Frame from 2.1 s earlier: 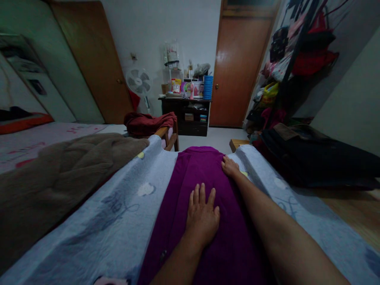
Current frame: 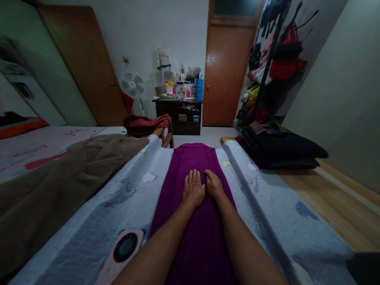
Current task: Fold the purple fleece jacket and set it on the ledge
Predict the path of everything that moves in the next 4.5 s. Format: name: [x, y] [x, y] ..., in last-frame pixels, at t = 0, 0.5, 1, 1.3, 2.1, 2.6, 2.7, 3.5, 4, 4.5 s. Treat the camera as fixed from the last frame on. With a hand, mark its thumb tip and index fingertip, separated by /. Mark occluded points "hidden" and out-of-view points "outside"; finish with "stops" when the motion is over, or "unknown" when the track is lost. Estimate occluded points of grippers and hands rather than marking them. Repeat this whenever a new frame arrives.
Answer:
left hand: [202, 185]/[199, 172] [192, 180]/[195, 171] [196, 176]/[193, 170] [190, 168]/[185, 162] [186, 158]/[180, 153] [190, 158]/[188, 154] [190, 159]/[188, 155] [187, 198]/[187, 185] [190, 239]/[200, 228] outside
right hand: [207, 176]/[202, 171] [206, 179]/[199, 170] [202, 182]/[197, 173] stops

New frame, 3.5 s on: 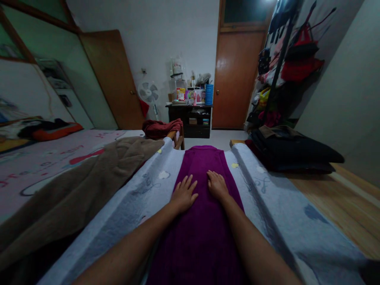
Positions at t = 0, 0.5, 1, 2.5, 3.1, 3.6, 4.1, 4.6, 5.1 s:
purple fleece jacket: [202, 192] [202, 192] [202, 192] [207, 194] [208, 197] [207, 199] [204, 198] stops
left hand: [197, 195]/[198, 183] [200, 229]/[208, 220] [202, 271]/[208, 264] outside outside [208, 210]/[217, 203] [217, 215]/[226, 202] [215, 200]/[225, 195] [231, 208]/[237, 198]
right hand: [210, 181]/[207, 173] [205, 212]/[204, 199] [213, 259]/[205, 235] outside/[206, 279] outside/[204, 279] outside/[209, 281] outside/[213, 269] [232, 252]/[213, 242] [228, 275]/[209, 256]

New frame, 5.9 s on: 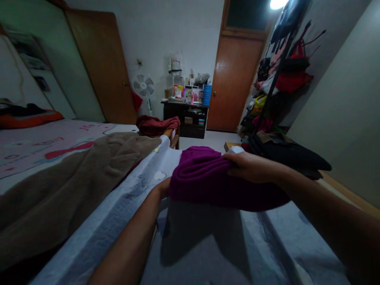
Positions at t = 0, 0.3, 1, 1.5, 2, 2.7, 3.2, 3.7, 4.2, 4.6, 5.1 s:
purple fleece jacket: [209, 179] [213, 168] [205, 161] [202, 165] [202, 165] [204, 162] stops
right hand: [228, 172]/[220, 167] [219, 145]/[212, 141] [207, 137]/[205, 138] [206, 147]/[203, 146] [204, 146]/[202, 146] [203, 159]/[202, 156] [202, 163]/[201, 161] [206, 158]/[205, 157] [209, 157]/[211, 153] [222, 159]/[222, 162] [222, 157]/[219, 160]

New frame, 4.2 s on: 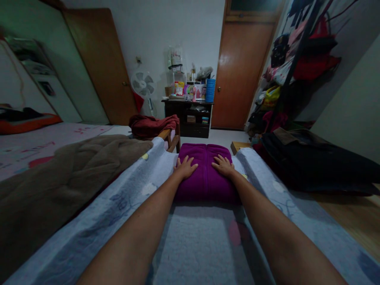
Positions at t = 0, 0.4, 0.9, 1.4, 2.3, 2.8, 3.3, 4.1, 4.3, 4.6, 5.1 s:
purple fleece jacket: [205, 172] [206, 173] [207, 171] [219, 211] outside outside outside outside outside outside outside
left hand: [197, 165]/[191, 158] [185, 168]/[181, 167] [187, 168]/[188, 171] [184, 198]/[185, 188] outside/[154, 280] [216, 266]/[211, 231] [212, 256]/[210, 225] [209, 231]/[205, 211] [208, 232]/[205, 210] [198, 232]/[187, 208] [179, 221]/[172, 200]
right hand: [212, 164]/[214, 157] [229, 167]/[229, 169] [229, 165]/[225, 167] unknown

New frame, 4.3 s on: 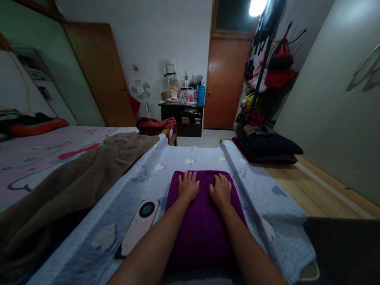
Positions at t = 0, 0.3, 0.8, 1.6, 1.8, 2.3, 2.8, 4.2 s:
left hand: [198, 181]/[196, 172] [192, 181]/[186, 171] [182, 177]/[177, 168] [182, 177]/[180, 175] [181, 177]/[179, 174] [188, 181]/[190, 173] [197, 186]/[193, 174] [201, 183]/[201, 174]
right hand: [212, 185]/[216, 176] [215, 183]/[227, 176] [215, 181]/[223, 173] [199, 188]/[199, 179] [199, 188]/[199, 179] [200, 188]/[199, 179] [205, 185]/[206, 176] [209, 178]/[207, 173]

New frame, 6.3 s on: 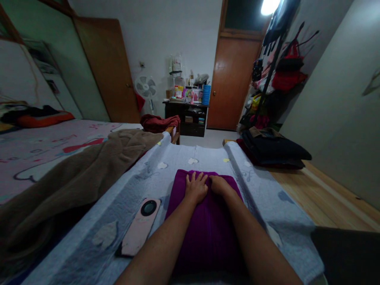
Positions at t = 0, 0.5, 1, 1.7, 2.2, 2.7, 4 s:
left hand: [206, 185]/[208, 175] [202, 181]/[201, 174] [201, 180]/[191, 172] [206, 182]/[206, 179] [205, 179]/[202, 175] stops
right hand: [211, 183]/[208, 179] [211, 182]/[208, 177] [211, 182]/[209, 177] [211, 182]/[209, 177] [211, 181]/[208, 177] [208, 183]/[204, 176] [214, 179]/[224, 175]

